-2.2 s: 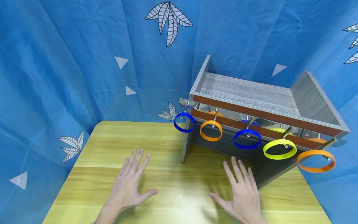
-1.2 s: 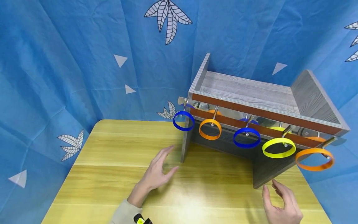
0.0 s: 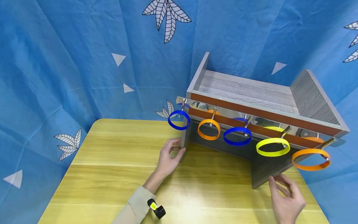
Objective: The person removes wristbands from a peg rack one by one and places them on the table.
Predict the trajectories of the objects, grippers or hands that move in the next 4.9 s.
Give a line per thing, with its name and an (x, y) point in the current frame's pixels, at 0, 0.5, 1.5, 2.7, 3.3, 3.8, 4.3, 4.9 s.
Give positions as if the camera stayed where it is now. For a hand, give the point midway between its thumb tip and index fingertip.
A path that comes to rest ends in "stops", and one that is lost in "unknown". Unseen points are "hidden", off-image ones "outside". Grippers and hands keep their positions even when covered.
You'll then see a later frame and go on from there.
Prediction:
gray wooden rack with hooks: (253, 119) (253, 120) (248, 121) (214, 118) (195, 113) (189, 111) stops
left hand: (185, 144) (186, 142) (184, 144) (162, 149) (149, 149) (144, 148) stops
right hand: (274, 174) (273, 172) (271, 173) (248, 165) (233, 157) (227, 152) stops

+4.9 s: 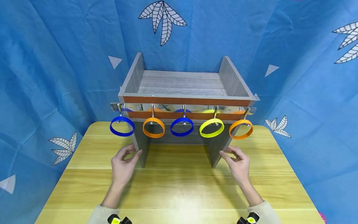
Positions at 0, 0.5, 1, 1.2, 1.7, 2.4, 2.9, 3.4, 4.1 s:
right hand: (223, 149) (225, 148) (234, 144) (237, 142) (246, 132) (246, 133) (244, 135) (247, 137) (251, 136)

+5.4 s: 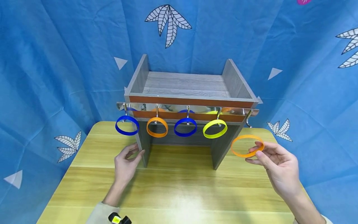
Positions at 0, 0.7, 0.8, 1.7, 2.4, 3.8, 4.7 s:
orange wristband: (247, 146) (241, 159) (239, 161) (236, 173) (231, 181) (233, 184) (232, 184)
right hand: (256, 148) (248, 161) (247, 162) (242, 173) (236, 179) (240, 183) (233, 164)

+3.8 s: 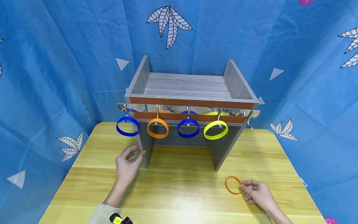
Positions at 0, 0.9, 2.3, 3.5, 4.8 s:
right hand: (241, 184) (234, 165) (222, 143) (218, 136) (227, 137)

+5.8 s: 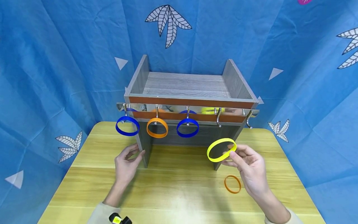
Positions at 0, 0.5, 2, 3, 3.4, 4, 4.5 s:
yellow wristband: (222, 150) (219, 159) (211, 179) (209, 183) stops
right hand: (229, 150) (227, 160) (217, 179) (214, 182) (215, 182) (216, 184) (220, 181)

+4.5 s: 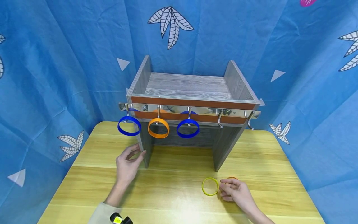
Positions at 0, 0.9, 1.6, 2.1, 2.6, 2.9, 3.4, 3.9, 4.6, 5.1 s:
blue wristband: (188, 129) (188, 129) (188, 129) (188, 129) (188, 129) (188, 128) (188, 129) (189, 131) (196, 135) (192, 147)
right hand: (221, 182) (215, 164) (206, 148) (199, 141) (192, 137) (191, 136) (191, 136) (194, 139) (202, 141) (200, 153)

